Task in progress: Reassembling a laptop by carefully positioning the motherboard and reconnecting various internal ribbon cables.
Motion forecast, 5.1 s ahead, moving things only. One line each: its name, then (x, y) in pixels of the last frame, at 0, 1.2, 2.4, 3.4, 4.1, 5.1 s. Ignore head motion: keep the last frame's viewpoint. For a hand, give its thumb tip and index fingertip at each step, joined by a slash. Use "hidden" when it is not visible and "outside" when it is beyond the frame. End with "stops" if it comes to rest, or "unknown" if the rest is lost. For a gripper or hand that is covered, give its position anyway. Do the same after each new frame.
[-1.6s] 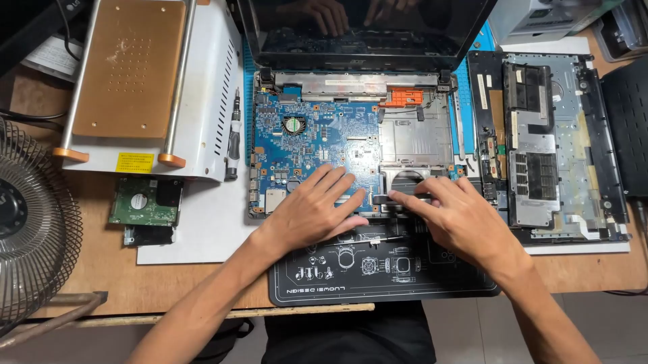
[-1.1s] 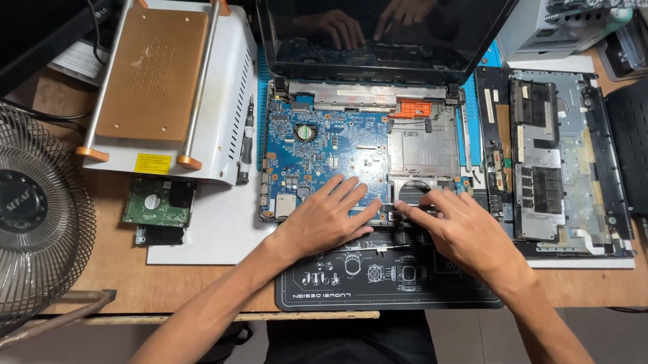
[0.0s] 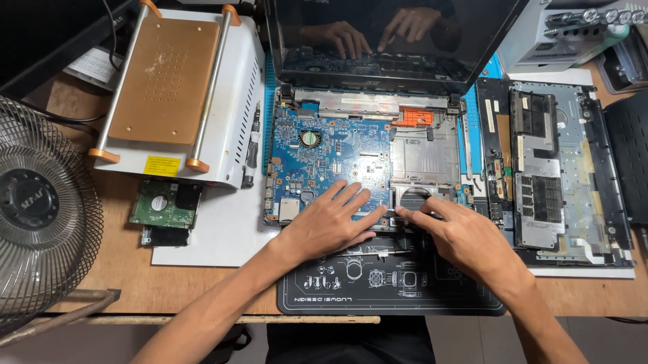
black pry tool (spudger): (433, 214) (448, 216) (480, 202) (442, 208) (444, 208) hidden
white ribbon cable with blue ends: (397, 212) (423, 215) stops
right hand: (437, 224)/(406, 222) (445, 228)/(443, 204) (474, 215)/(469, 202) (459, 221)/(445, 207) (456, 216)/(446, 203) (520, 207)/(487, 175)

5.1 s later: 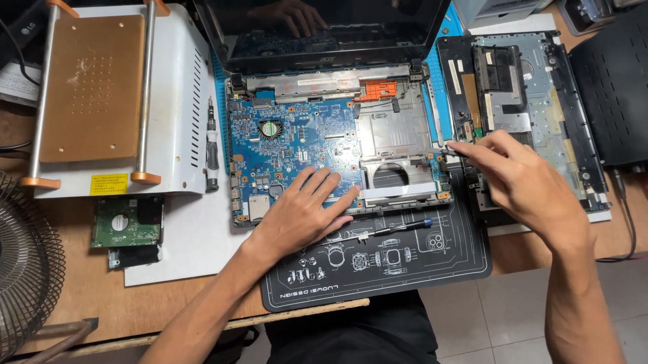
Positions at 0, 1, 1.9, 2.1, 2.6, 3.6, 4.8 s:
black pry tool (spudger): hidden hidden hidden (435, 147) (462, 146) (454, 136) (488, 110)
small blue USB daughterboard: (440, 178) (440, 178) (440, 178) (440, 178) (439, 178) (439, 178) (444, 152)
white ribbon cable with blue ends: (399, 191) (399, 191) (399, 191) (399, 191) (399, 191) (400, 194) (393, 142)
right hand: (491, 169)/(454, 142) (480, 168)/(453, 157) (432, 161)/(445, 169) (460, 150)/(453, 142) (440, 162)/(432, 152) (439, 161)/(431, 157) (454, 126)/(451, 118)

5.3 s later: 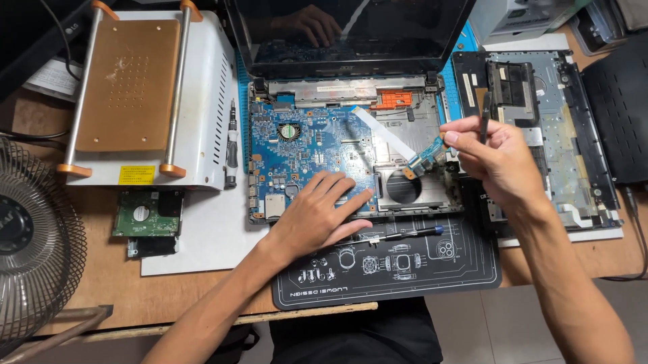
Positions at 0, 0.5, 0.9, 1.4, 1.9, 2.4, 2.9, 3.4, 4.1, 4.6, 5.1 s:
black pry tool (spudger): (485, 118) (406, 133) (424, 93) (445, 120) (384, 128) (378, 129) (378, 129) (377, 131) stops
small blue USB daughterboard: (427, 157) (347, 157) (334, 147) (326, 130) (321, 139) (319, 140) (319, 140) (320, 141) stops
white ribbon cable with blue ends: (385, 133) (308, 121) (300, 100) (361, 104) (360, 118) stops
left hand: (370, 223)/(369, 192) (328, 171)/(328, 167) (320, 153)/(317, 151) (333, 114)/(335, 113) (328, 129)/(333, 125) stops
right hand: (448, 138)/(441, 131) (368, 146)/(370, 136) (412, 97)/(389, 105) (451, 116)/(430, 112) (396, 124)/(389, 123) (389, 127)/(382, 124) (388, 126)/(381, 123) (386, 128)/(379, 127) (385, 129)/(378, 130) stops

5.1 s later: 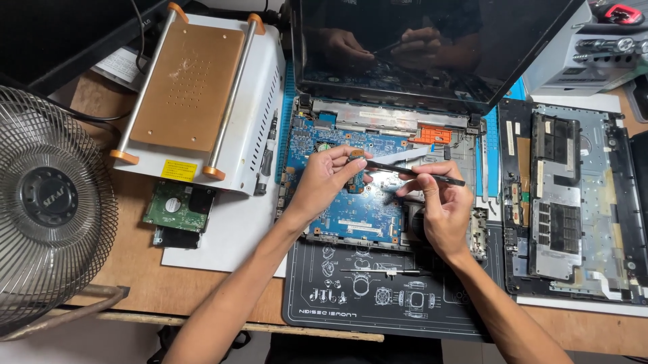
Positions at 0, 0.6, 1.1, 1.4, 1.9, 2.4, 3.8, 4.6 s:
black pry tool (spudger): (414, 173) (413, 175) (413, 178) (413, 182) (416, 180) (414, 181) (414, 192) (426, 180)
white ribbon cable with blue ends: (401, 156) (402, 156) (401, 163) (405, 167) (403, 167) (402, 165) hidden (384, 170)
right hand: (424, 172)/(415, 171) (424, 175)/(414, 174) (420, 181)/(414, 178) (419, 185)/(414, 181) (420, 182)/(414, 177) (417, 182)/(413, 178) (404, 190)/(413, 189) (388, 187)/(409, 202)

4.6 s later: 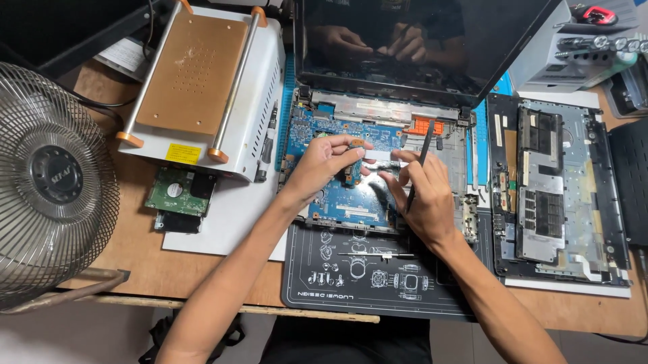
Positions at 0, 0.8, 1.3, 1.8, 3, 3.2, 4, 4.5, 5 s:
black pry tool (spudger): (420, 165) (420, 168) (421, 166) (315, 185) (254, 219) (271, 221) (508, 195) hidden hidden
small blue USB daughterboard: (352, 165) (353, 163) (339, 153) (233, 180) (164, 195) (185, 201) (474, 185) (598, 202) (589, 195)
white ribbon cable with blue ends: (381, 156) (375, 162) (379, 163) (291, 200) (226, 200) (239, 214) (230, 204) stops
left hand: (363, 153)/(370, 145) (363, 152)/(371, 146) (352, 143)/(360, 136) (246, 166)/(256, 151) (168, 180)/(175, 165) (188, 184)/(197, 168) (488, 172)/(482, 166) (540, 203)/(535, 187) (378, 137)/(382, 130)
right hand: (385, 172)/(404, 185) (391, 175)/(402, 189) (391, 174)/(403, 191) (299, 209)/(310, 221) (250, 234)/(250, 229) (258, 235)/(268, 235) (463, 197)/(480, 217) (579, 193)/(607, 205) (528, 154)/(527, 158)

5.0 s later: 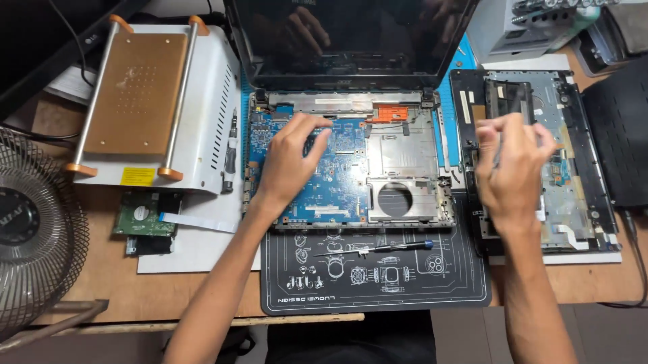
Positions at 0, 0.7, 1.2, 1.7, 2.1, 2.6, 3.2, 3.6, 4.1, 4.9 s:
black pry tool (spudger): hidden (362, 160) (361, 163) (360, 163) (359, 167) (354, 168) (352, 170) (352, 171) (355, 168) (382, 174)
left hand: (329, 134)/(333, 126) (293, 138)/(292, 135) stops
right hand: (481, 130)/(486, 134) (346, 172)/(346, 161) (347, 174)/(347, 164) (354, 171)/(346, 161) (356, 169)/(346, 158) (361, 168)/(346, 159) (359, 169)/(349, 166) (360, 169)/(348, 166) (362, 168)/(350, 162) (368, 166)/(361, 162)

